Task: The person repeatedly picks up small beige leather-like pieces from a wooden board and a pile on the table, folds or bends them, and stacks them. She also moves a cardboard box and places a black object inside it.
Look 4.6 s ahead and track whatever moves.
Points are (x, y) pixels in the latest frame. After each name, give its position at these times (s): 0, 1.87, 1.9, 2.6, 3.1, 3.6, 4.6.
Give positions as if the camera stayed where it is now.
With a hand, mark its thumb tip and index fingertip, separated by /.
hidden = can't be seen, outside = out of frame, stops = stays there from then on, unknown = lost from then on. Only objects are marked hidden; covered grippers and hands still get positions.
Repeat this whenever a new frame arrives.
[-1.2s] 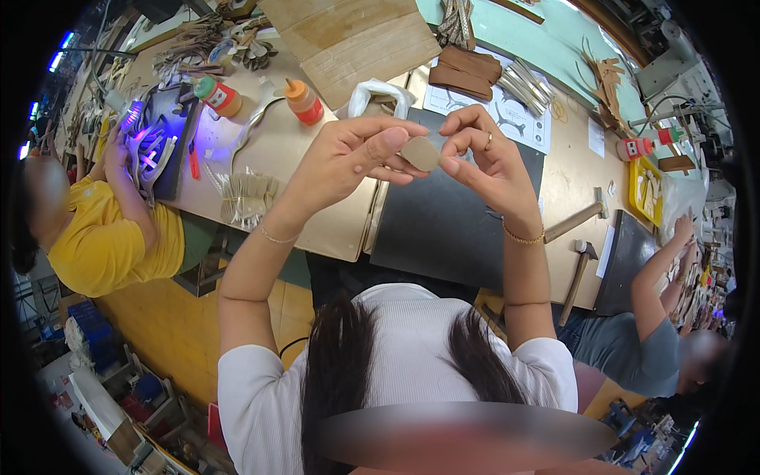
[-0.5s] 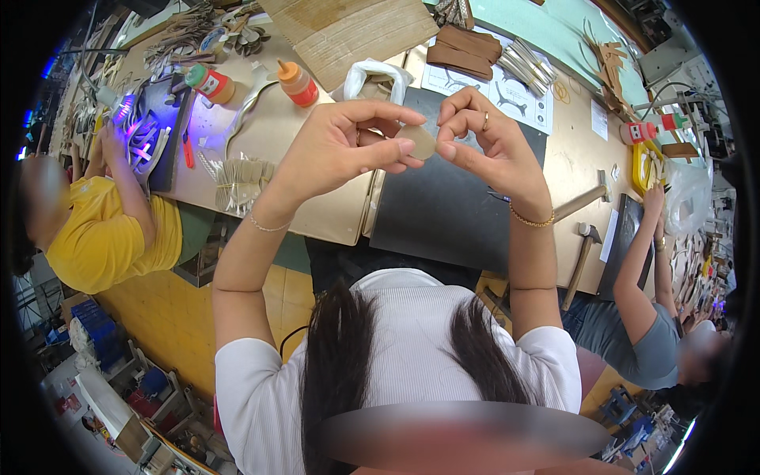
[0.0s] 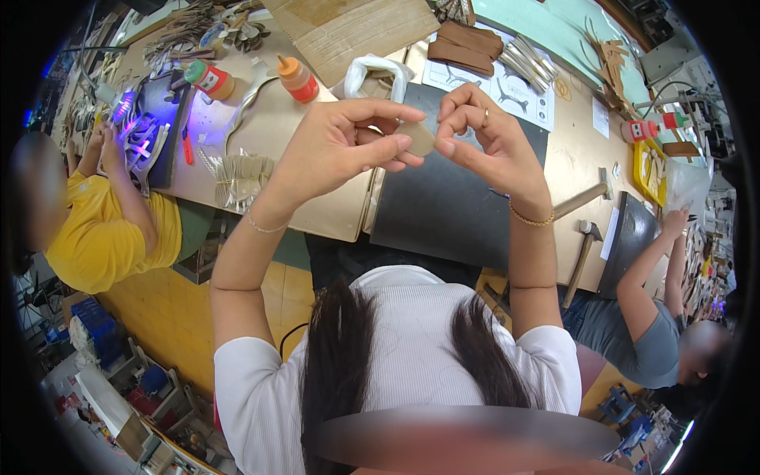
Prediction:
stack of small beige leather pieces: (414, 138) (404, 146) (404, 143) (399, 157) (400, 157) (421, 171) (434, 159)
left hand: (405, 142)/(417, 117) (398, 151)/(397, 137) (396, 151)/(396, 136) (400, 166)/(402, 147) (402, 168)/(403, 150) (419, 185)/(425, 157) (421, 142)/(429, 133)
right hand: (441, 151)/(444, 143) (410, 149)/(410, 133) (410, 149)/(409, 133) (413, 183)/(403, 148) (414, 171)/(407, 153) (424, 183)/(426, 168) (441, 187)/(445, 171)

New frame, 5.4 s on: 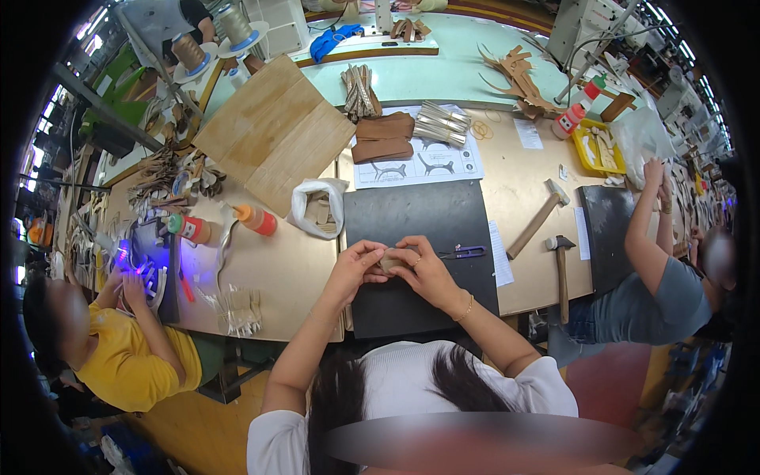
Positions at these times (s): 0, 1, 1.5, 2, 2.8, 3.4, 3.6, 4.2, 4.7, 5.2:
left hand: (380, 250)/(385, 250) (377, 249)/(385, 246) (382, 263)/(387, 250) (381, 261)/(390, 252) (384, 269)/(391, 254) (384, 271)/(391, 253) (385, 270)/(392, 253) (369, 253)/(377, 246) (382, 262)/(390, 257) (391, 278)/(391, 259)
right hand: (394, 270)/(390, 249) (393, 267)/(388, 246) (398, 269)/(398, 257) (403, 269)/(401, 257) (411, 272)/(411, 265) (405, 263)/(404, 252) (405, 263)/(404, 254) (409, 284)/(415, 263) (403, 265)/(408, 229) (404, 269)/(401, 245)

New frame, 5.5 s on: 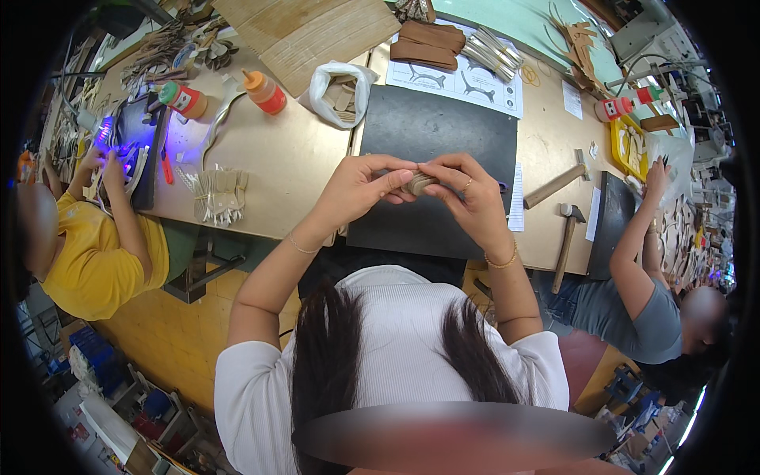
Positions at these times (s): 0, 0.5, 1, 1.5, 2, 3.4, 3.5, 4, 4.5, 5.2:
stack of small beige leather pieces: (419, 183) (415, 182) (418, 184) (426, 183) (414, 181) (383, 150) (387, 155) (355, 180) (376, 126) (382, 137)
yellow rubber band: hidden hidden hidden hidden hidden (528, 79) (505, 82) (365, 200) (406, 129) (393, 162)
left hand: (408, 173)/(416, 167) (403, 164)/(413, 165) (399, 186)/(410, 171) (396, 177)/(404, 162) (406, 185)/(408, 168) (386, 148)/(392, 140) (390, 156)/(396, 147) (381, 208)/(381, 158) (403, 176)/(411, 150) (393, 157)/(405, 150)
right hand: (427, 190)/(423, 166) (427, 194)/(429, 175) (424, 194)/(421, 170) (433, 193)/(431, 176) (423, 191)/(424, 171) (542, 75)/(541, 72) (516, 90)/(516, 83) (403, 236)/(406, 197) (462, 213)/(463, 167) (445, 235)/(438, 227)

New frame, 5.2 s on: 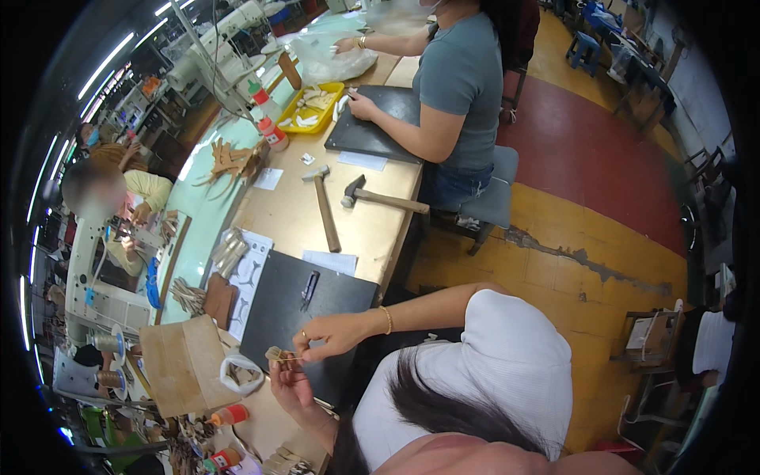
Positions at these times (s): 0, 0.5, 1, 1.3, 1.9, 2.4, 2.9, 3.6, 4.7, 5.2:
stack of small beige leather pieces: (277, 355) (281, 336) (339, 335) (298, 237) (254, 190) (254, 190) (254, 190) (254, 190) (254, 190) hidden
yellow rubber band: (290, 356) (283, 333) (339, 336) (297, 237) (253, 191) (253, 191) (253, 191) (253, 191) hidden hidden
left hand: (273, 363)/(272, 352) (291, 349)/(276, 341) (324, 354)/(310, 346) (328, 349)/(316, 345) (333, 349)/(319, 342) (343, 355)/(326, 343) (343, 355)/(326, 343) (350, 355)/(325, 346) (369, 365)/(339, 357) (487, 411)/(475, 403)
right hand: (307, 355)/(306, 356) (291, 349)/(281, 331) (337, 344)/(326, 335) (328, 288)/(321, 270) (341, 319)/(332, 314) (347, 323)/(335, 320) (346, 323)/(335, 322) (360, 337)/(344, 337) (371, 344)/(342, 345) (567, 280)/(558, 272)

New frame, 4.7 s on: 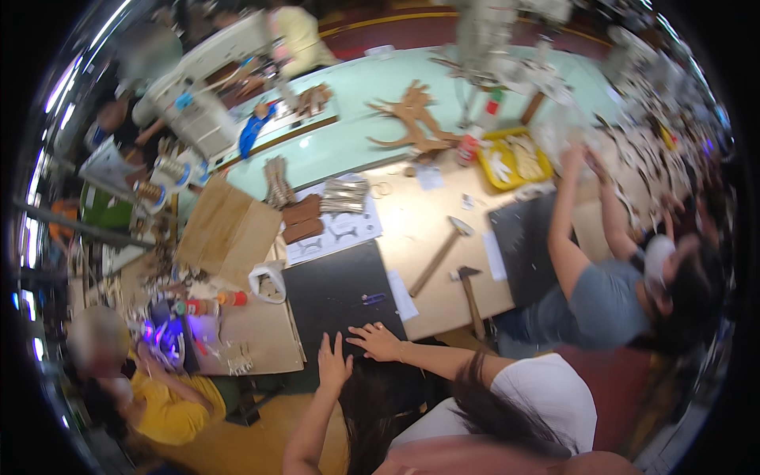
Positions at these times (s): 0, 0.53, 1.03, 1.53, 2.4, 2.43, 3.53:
left hand: (351, 358)/(341, 338) (368, 435)/(369, 423) (501, 411)/(502, 400) (589, 402)/(588, 396) unknown
right hand: (366, 355)/(351, 338) (479, 440)/(483, 430) (534, 474)/(531, 470) (599, 456)/(596, 451) unknown

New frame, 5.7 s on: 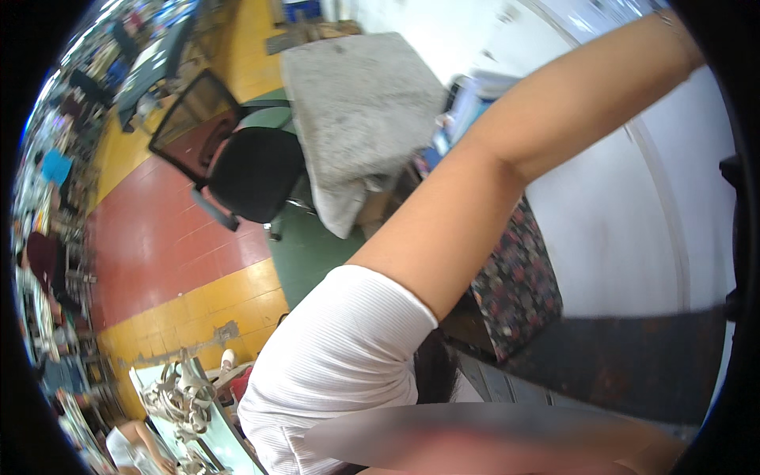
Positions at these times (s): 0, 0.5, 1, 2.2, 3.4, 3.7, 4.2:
cardboard box labeled Máy 7: hidden outside (344, 103) (355, 81) stops
cardboard box labeled Máy 12: hidden hidden hidden (346, 135) (345, 134) (323, 131) (272, 83)

